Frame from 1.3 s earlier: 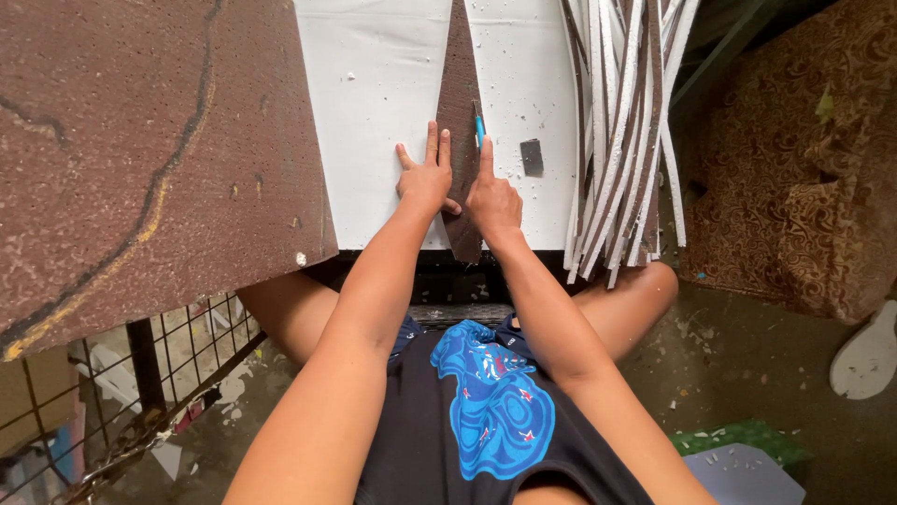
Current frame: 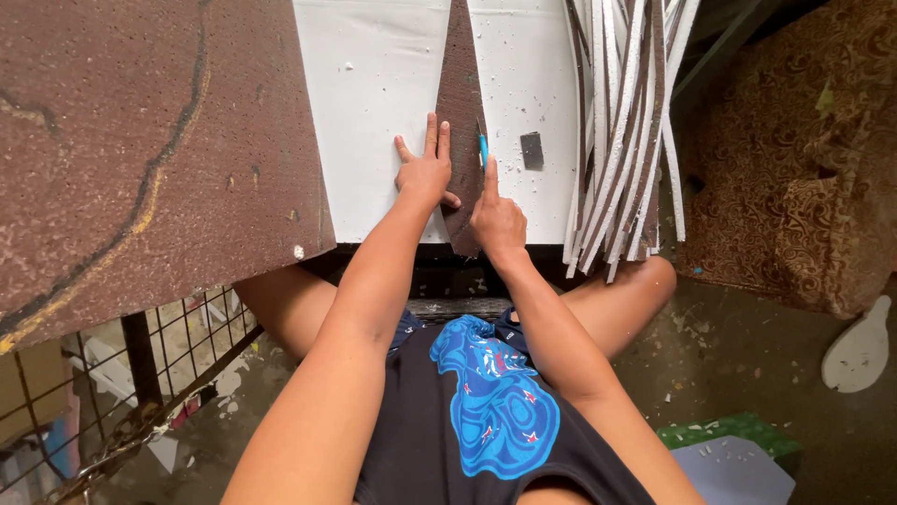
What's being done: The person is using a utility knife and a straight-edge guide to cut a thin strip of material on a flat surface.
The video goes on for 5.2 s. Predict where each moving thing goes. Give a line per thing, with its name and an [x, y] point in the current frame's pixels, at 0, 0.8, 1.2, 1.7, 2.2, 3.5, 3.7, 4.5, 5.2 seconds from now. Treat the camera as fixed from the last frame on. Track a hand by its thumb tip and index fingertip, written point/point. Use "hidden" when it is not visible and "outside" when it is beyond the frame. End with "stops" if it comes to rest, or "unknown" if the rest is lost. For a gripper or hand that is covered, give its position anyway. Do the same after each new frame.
blue utility knife: [484, 149] [481, 123] [475, 110] [473, 109] [475, 114] [478, 126] [479, 128] [480, 140] [478, 141]
brown tapered foam piece: [460, 123] [454, 98] [450, 92] [447, 93] [448, 93] [450, 94] [450, 95] [450, 94] [449, 84]
left hand: [457, 208]/[442, 129] [446, 178]/[442, 118] [451, 190]/[440, 123] stops
right hand: [483, 201]/[491, 157] [488, 174]/[489, 134] [486, 167]/[483, 117] [485, 168]/[481, 117] [487, 171]/[484, 121] [485, 180]/[485, 134] [485, 180]/[487, 135] [485, 192]/[488, 147] [478, 193]/[485, 151]

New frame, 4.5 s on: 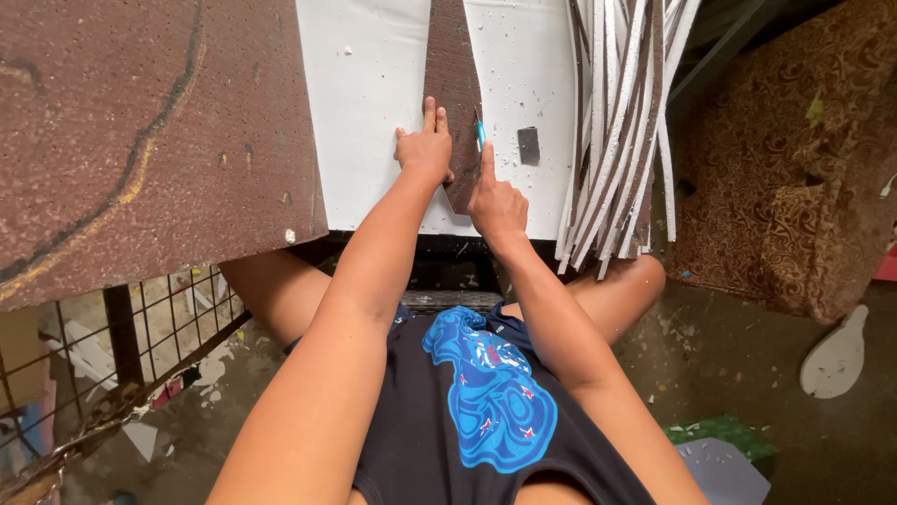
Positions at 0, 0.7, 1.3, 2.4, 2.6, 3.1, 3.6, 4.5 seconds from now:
blue utility knife: [481, 133] [478, 134] [477, 134] [476, 139] [477, 142] [475, 149] [476, 154] [476, 168]
right hand: [483, 186]/[488, 141] [477, 187]/[485, 144] [474, 185]/[483, 144] [474, 191]/[482, 148] [475, 193]/[483, 151] [473, 199]/[482, 157] [474, 203]/[484, 162] [476, 218]/[484, 177]

